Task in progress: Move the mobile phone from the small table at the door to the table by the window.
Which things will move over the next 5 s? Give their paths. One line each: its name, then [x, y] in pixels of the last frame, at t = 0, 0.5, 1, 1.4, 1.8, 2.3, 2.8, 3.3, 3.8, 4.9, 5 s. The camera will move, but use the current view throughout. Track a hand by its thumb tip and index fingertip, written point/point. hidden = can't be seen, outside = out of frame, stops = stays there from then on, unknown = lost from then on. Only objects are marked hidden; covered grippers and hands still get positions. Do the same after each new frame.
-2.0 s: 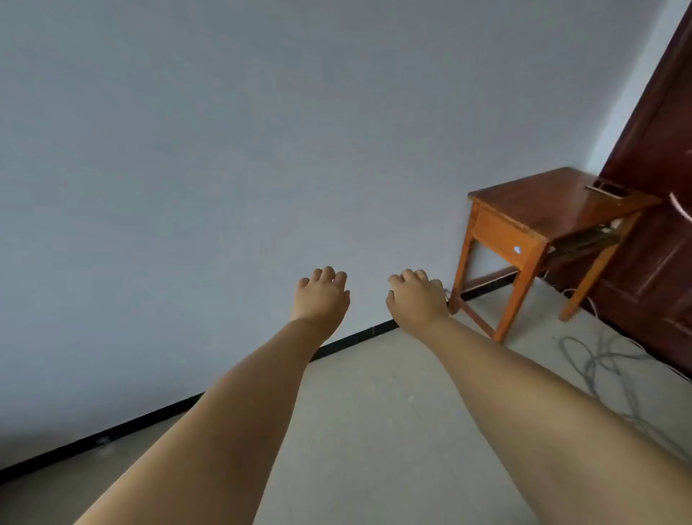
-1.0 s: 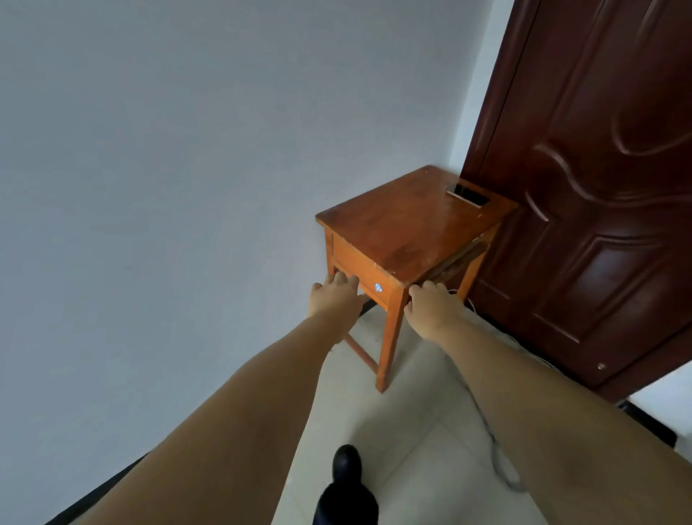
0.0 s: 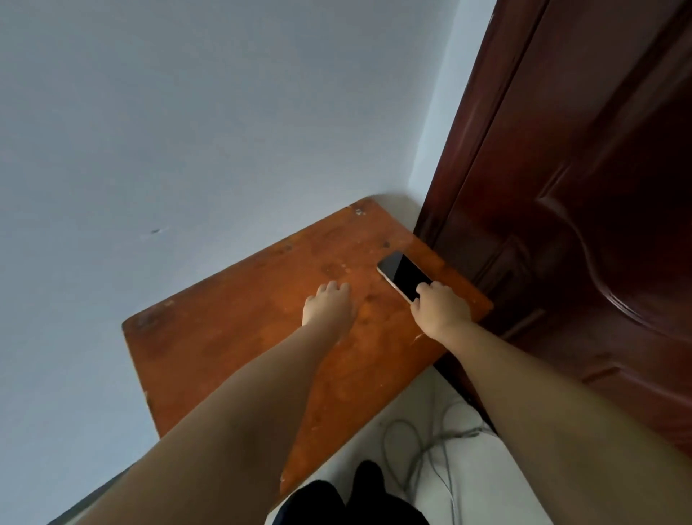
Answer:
black-screen smartphone: [407, 277] [404, 275] [381, 255] [295, 267] [111, 430] outside hidden hidden hidden hidden hidden
left hand: [351, 301]/[347, 284] [369, 295]/[358, 274] [357, 286]/[346, 269] [263, 309]/[246, 295] outside unknown
right hand: [415, 295]/[418, 288] [392, 292]/[425, 268] [373, 275]/[399, 251] [295, 288]/[309, 250] [132, 455]/[134, 384] outside unknown

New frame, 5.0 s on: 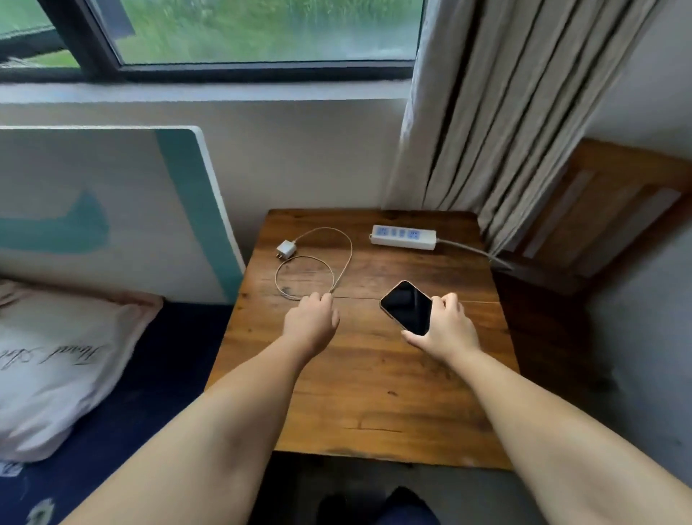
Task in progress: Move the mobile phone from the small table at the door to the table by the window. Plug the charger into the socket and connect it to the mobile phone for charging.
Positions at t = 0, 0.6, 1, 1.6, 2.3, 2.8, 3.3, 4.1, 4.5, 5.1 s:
black-screen smartphone: [412, 310] [427, 274] [428, 279] [425, 274] stops
white charger plug: [285, 249] [285, 249] [285, 249] [285, 249] [289, 251] [390, 224] [406, 223] stops
white charging cable: [330, 271] [330, 271] [330, 271] [330, 271] [329, 277] [356, 291] [371, 289] [371, 291] [372, 293] [376, 288]
left hand: [333, 307]/[327, 304] [378, 281]/[375, 269] [380, 293]/[375, 277] [338, 300]/[329, 287] [309, 295]/[306, 297] [341, 263]/[342, 265] [357, 269]/[358, 271] [357, 272]/[358, 275] [359, 271]/[360, 274] [373, 282]/[375, 284]
right hand: [401, 331]/[432, 309] [417, 293]/[443, 283] [420, 300]/[446, 286] [371, 255]/[375, 247] [289, 256]/[286, 244] [390, 228]/[393, 217] [407, 227]/[406, 216] [408, 231]/[408, 220] [404, 231]/[401, 223] [374, 277]/[361, 275]

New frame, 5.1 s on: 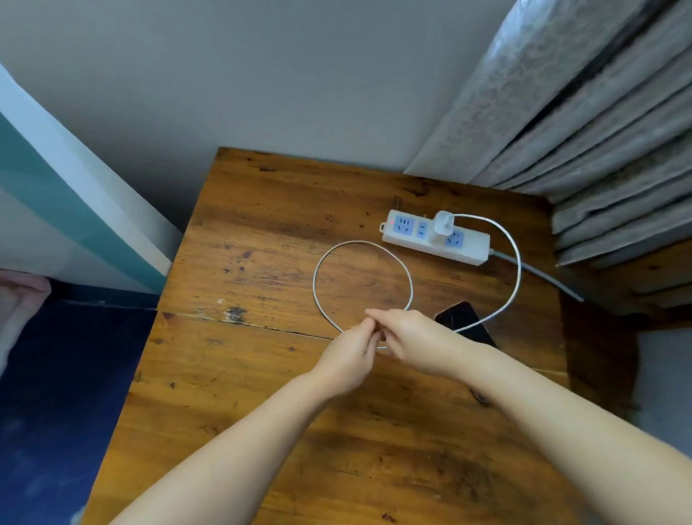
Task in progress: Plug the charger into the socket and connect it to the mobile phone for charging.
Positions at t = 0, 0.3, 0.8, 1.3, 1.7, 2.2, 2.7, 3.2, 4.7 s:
black-screen smartphone: [469, 332] [469, 332] [469, 332] [402, 316] [324, 294] [307, 294] [300, 298] [287, 320] [228, 319]
white charging cable: [384, 346] [404, 364] [429, 346] [419, 339] [403, 304] [401, 305] [383, 360] [375, 382] [375, 382]
left hand: [380, 333]/[382, 333] [429, 373]/[421, 402] [441, 363]/[447, 342] [380, 310]/[383, 311] [306, 291]/[310, 280] [296, 291]/[302, 279] [293, 294]/[299, 274] [253, 304]/[282, 295] [190, 315]/[222, 322]
right hand: [383, 333]/[361, 318] [437, 360]/[433, 364] [497, 334]/[492, 348] [470, 312]/[452, 306] [360, 335]/[353, 353] [346, 333]/[329, 353] [352, 318]/[329, 326] [333, 337]/[314, 330] [276, 324]/[265, 321]

